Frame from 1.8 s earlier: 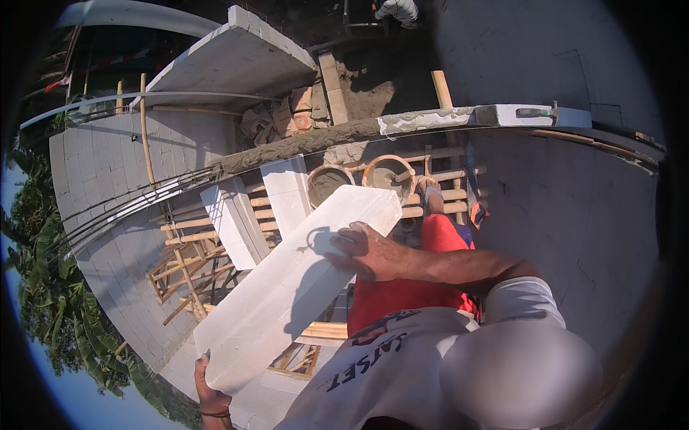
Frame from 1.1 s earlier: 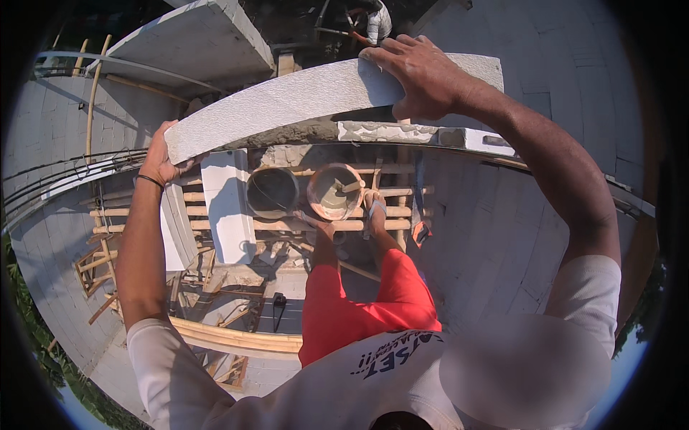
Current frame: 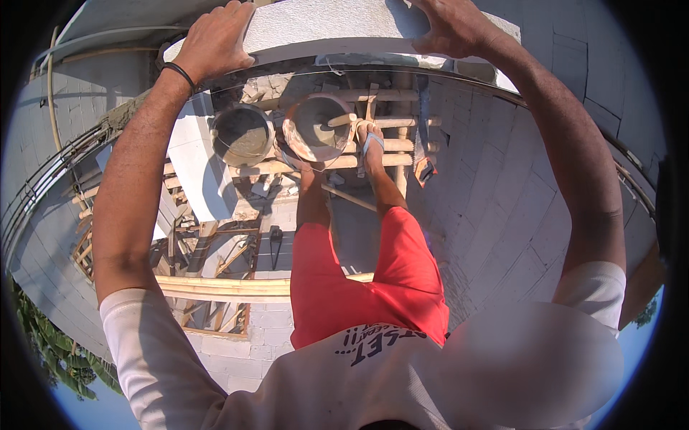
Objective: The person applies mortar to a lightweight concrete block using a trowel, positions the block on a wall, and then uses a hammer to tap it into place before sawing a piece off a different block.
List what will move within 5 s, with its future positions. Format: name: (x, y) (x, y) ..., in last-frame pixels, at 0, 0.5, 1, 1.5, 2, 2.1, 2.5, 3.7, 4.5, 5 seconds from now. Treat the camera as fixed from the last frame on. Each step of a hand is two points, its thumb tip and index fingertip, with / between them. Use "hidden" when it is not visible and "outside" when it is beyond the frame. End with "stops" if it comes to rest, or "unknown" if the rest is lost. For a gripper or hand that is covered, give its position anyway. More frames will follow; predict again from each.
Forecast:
long white lightweight concrete block: (339, 27) hidden hidden hidden hidden (350, 60) (356, 53) (347, 55) (338, 56) (338, 56)
left hand: (241, 54)/(250, 10) (303, 59)/(310, 25) (311, 65)/(320, 27) (316, 67)/(325, 31) (307, 66)/(309, 31) (306, 64)/(312, 24) (284, 74)/(297, 29) (304, 71)/(300, 24) (312, 318)/(313, 313) (245, 140)/(222, 118)
right hand: (422, 54)/outside (437, 55)/(422, 13) (437, 65)/(425, 22) (436, 62)/(422, 20) (441, 64)/(426, 23) (445, 67)/(429, 26) (428, 66)/(414, 36) (447, 76)/(443, 41) (468, 72)/(458, 44) (468, 74)/(461, 43)

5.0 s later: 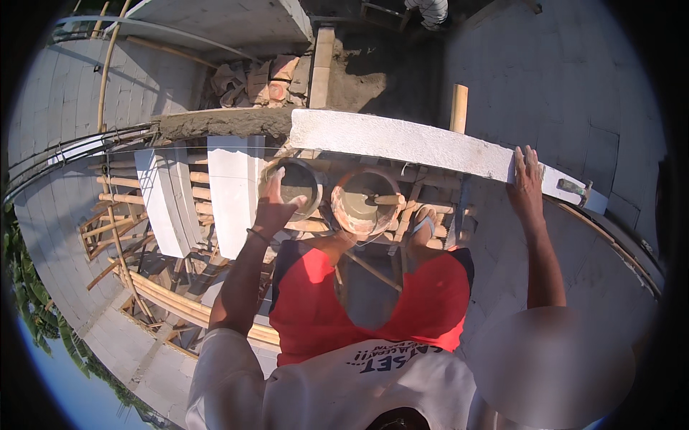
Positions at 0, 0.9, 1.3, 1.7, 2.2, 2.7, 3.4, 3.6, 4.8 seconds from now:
long white lightweight concrete block: (407, 141) (435, 134) (448, 143) (450, 143) (390, 146) stops
claw hammer with green and black handle: (576, 189) (576, 189) (576, 189) (576, 189) (570, 185) (576, 179) (568, 152) (484, 131) (373, 138)
left hand: (300, 201)/(282, 172) (281, 136)/(278, 125) (287, 132)/(281, 121) (288, 133)/(283, 121) (291, 130)/(286, 121) (308, 133)/(303, 127) (323, 138)/(309, 121) (329, 137)/(310, 117) (332, 131)/(312, 108)
right hand: (517, 177)/(517, 147) (527, 182)/(537, 150) (526, 178)/(538, 149) (525, 181)/(538, 148) (570, 180)/(582, 178) (583, 168)/(590, 168) (575, 178)/(566, 166) (494, 154)/(490, 149) (411, 159)/(403, 127)

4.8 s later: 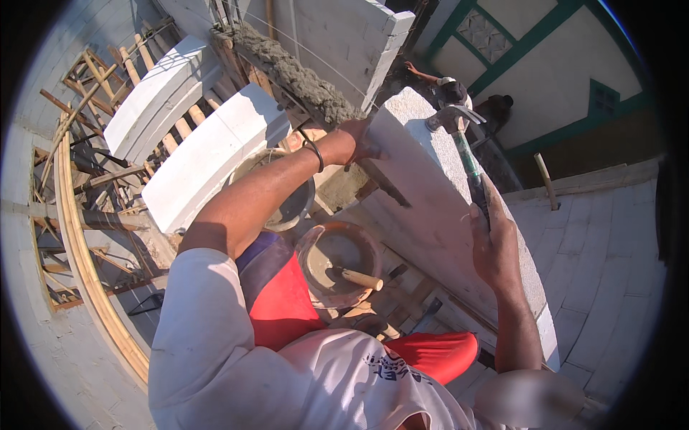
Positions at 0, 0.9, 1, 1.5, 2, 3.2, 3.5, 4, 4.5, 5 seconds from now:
claw hammer with green and black handle: (467, 159) (471, 157) (471, 156) (478, 148) (537, 144) (533, 139) (528, 124) (567, 178) (527, 253) (474, 317)
left hand: (384, 156)/(380, 128) (383, 154)/(380, 129) (383, 156)/(380, 130) (382, 155)/(377, 126) (382, 156)/(377, 127) (383, 157)/(376, 131) (380, 158)/(376, 131) (369, 151)/(358, 135) (353, 131)/(342, 121) (348, 120)/(342, 115)
right hand: (477, 210)/(486, 176) (504, 205)/(516, 169) (490, 207)/(496, 173) (496, 209)/(507, 170) (520, 209)/(533, 175) (501, 205)/(511, 168) (502, 193)/(513, 155) (553, 225)/(570, 195) (497, 301)/(530, 281) (473, 328)/(490, 327)

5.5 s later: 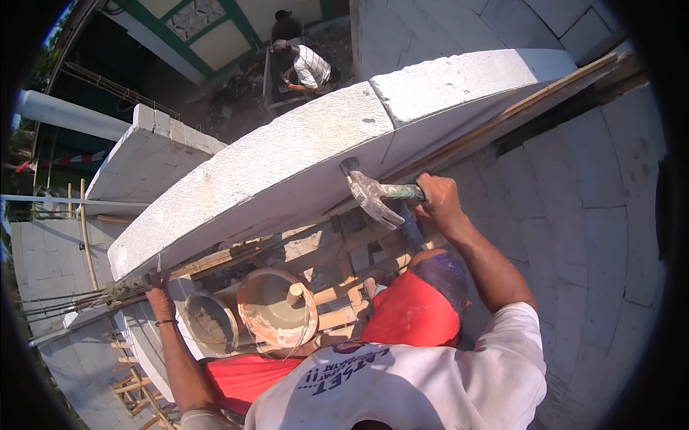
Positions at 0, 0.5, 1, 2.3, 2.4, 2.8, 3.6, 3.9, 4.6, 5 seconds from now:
claw hammer with green and black handle: (393, 193) (398, 191) (436, 196) (150, 193) (140, 174) (127, 171) (132, 206) (136, 222) (127, 237) (115, 229)
left hand: (153, 272)/(154, 268) (154, 273)/(155, 270) (157, 271)/(158, 266) (163, 255)/(161, 251) (165, 255)/(162, 252) (160, 256)/(153, 252) (164, 256)/(161, 249) (165, 255)/(162, 248) (166, 256)/(164, 252) (166, 257)/(166, 255)
right hand: (409, 201)/(419, 193) (411, 198)/(420, 191) (419, 201)/(428, 191) (173, 194)/(155, 168) (166, 184)/(155, 155) (168, 183)/(148, 163) (149, 204)/(134, 183) (150, 215)/(136, 196) (142, 223)/(121, 216) (137, 223)/(121, 201)

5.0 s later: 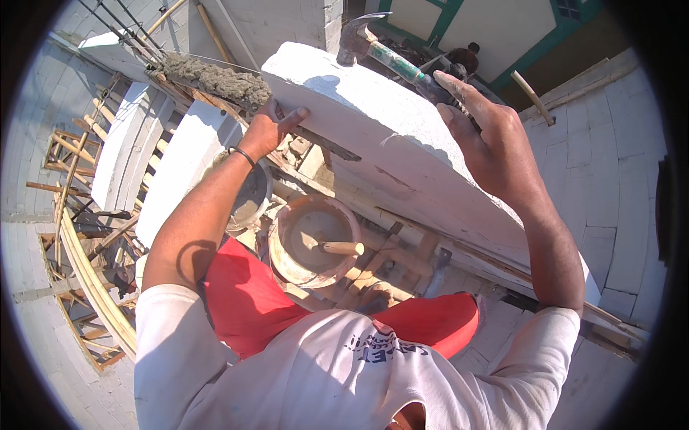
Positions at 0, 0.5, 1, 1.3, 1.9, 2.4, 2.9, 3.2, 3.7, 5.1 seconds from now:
claw hammer with green and black handle: (401, 67) (586, 203) (538, 236) (531, 227) (560, 191) (546, 146) (424, 51) (370, 74) (394, 48) (477, 69)
left hand: (306, 111)/(285, 103) (408, 161)/(453, 123) (410, 162)/(471, 142) (417, 168)/(474, 147) (402, 153)/(406, 145) (285, 65)/(284, 38) (281, 88)/(287, 52) (282, 86)/(286, 56) (280, 85)/(282, 53) (253, 73)/(257, 45)
right hand: (452, 114)/(448, 78) (576, 247)/(587, 232) (543, 272)/(554, 255) (537, 266)/(550, 245) (563, 232)/(567, 214) (556, 195)/(560, 168) (461, 105)/(469, 62) (418, 109)/(407, 73) (431, 98)/(426, 64) (495, 133)/(501, 99)

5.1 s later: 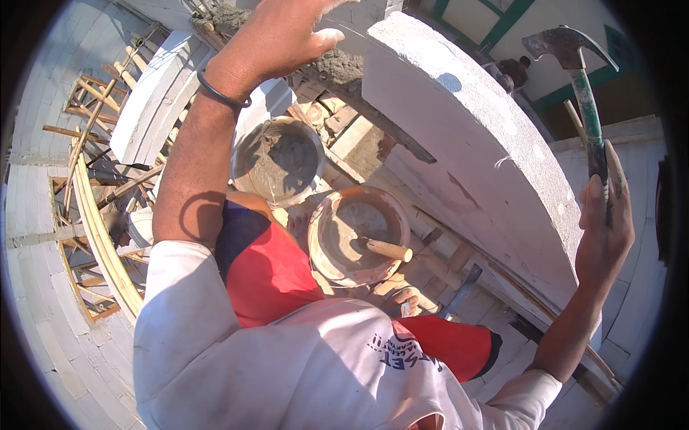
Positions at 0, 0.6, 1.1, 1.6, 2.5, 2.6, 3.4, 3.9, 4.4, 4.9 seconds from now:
claw hammer with green and black handle: (587, 110) (581, 135) (564, 186) (625, 232) (617, 251) (617, 252) (606, 248) (588, 239) (590, 215) (589, 190)
left hand: (350, 32)/(360, 1) (343, 42)/(352, 9) (315, 32)/(331, 3) (287, 17)/outside (323, 29)/(362, 3) (326, 29)/(363, 4) (359, 59)/(382, 21) (363, 62)/(387, 25) (381, 67)/(389, 26) (391, 68)/(420, 30)
right hand: (589, 179)/(598, 147) (576, 204)/(592, 168) (540, 238)/(563, 205) (590, 268)/(609, 250) (590, 281)/(598, 262) (591, 286)/(599, 267) (590, 283)/(607, 263) (582, 282)/(597, 262) (594, 278)/(606, 259) (582, 241)/(595, 217)

